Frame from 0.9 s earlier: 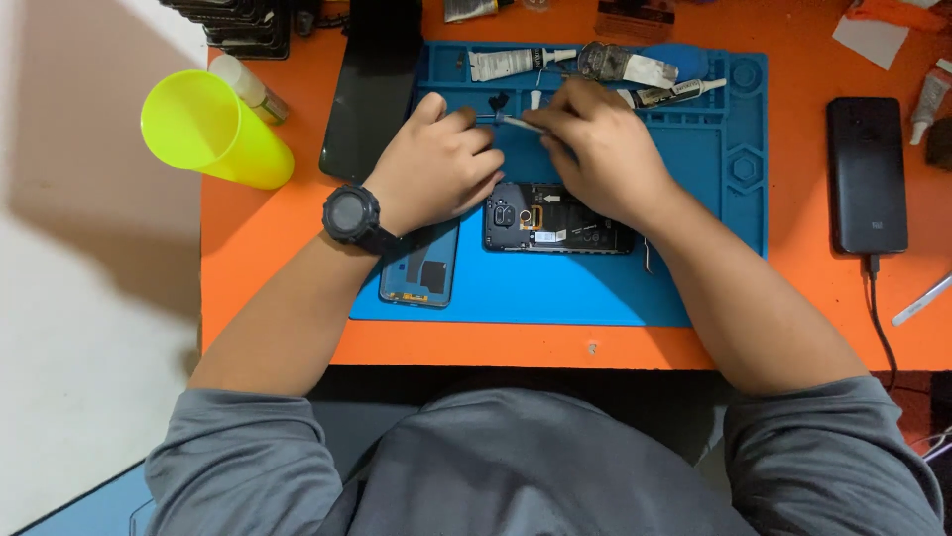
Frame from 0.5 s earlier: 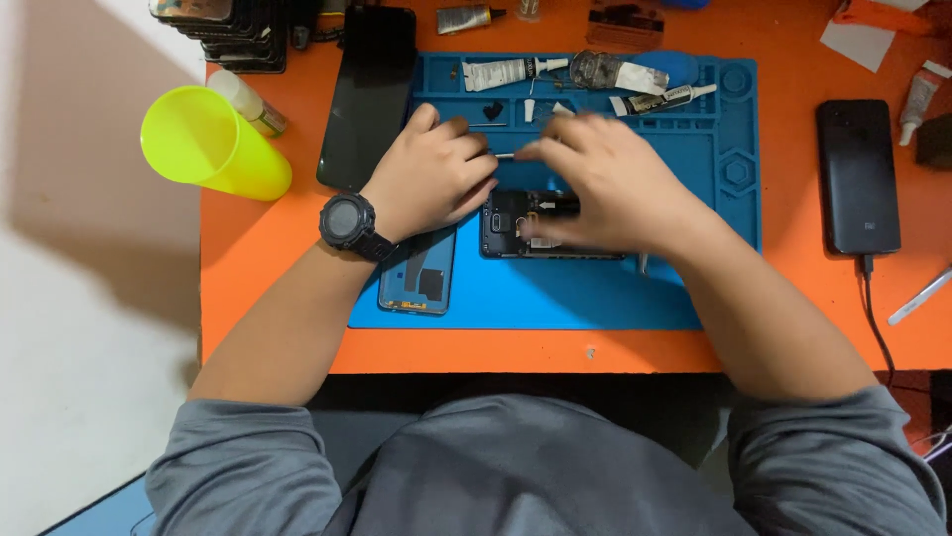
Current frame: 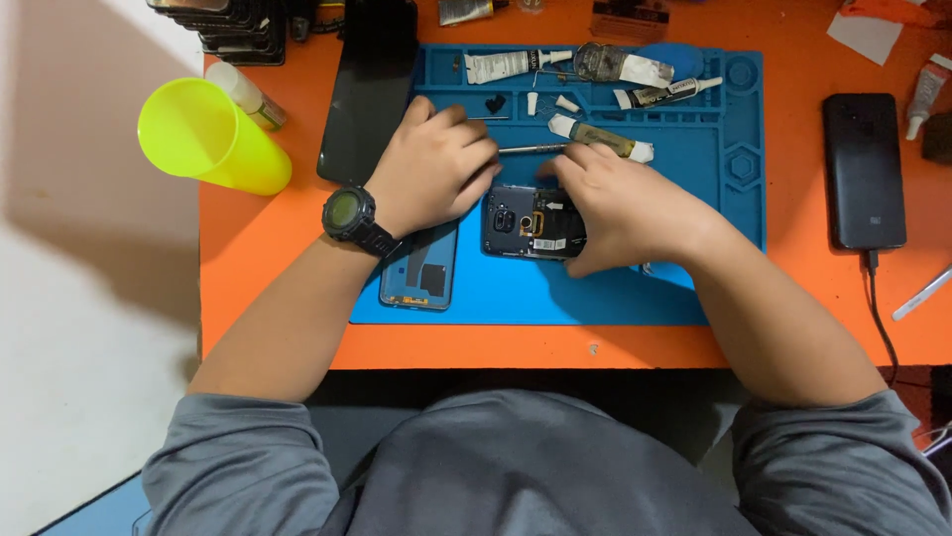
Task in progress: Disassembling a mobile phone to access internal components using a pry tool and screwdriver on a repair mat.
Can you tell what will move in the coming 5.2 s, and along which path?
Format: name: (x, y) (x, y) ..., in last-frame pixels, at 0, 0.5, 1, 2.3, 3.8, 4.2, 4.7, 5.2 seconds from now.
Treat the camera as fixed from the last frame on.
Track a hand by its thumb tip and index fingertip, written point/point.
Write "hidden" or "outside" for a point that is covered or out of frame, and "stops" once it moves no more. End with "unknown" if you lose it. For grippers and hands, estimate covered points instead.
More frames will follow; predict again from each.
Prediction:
black smartphone with exposed internals: (553, 223) (550, 143) (529, 148) (537, 158) (535, 162) (534, 167) (535, 165) (532, 174)
left hand: (495, 159)/(490, 160) (530, 178)/(533, 123) (514, 149)/(528, 99) (523, 163)/(535, 116) (521, 165)/(535, 128) (521, 163)/(540, 131) (521, 163)/(537, 129) (522, 167)/(537, 147)
right hand: (573, 269)/(548, 173) (520, 193)/(558, 95) (550, 142)/(563, 96) (545, 146)/(555, 121) (562, 142)/(575, 107) (564, 148)/(570, 109) (569, 139)/(570, 116) (569, 161)/(572, 116)

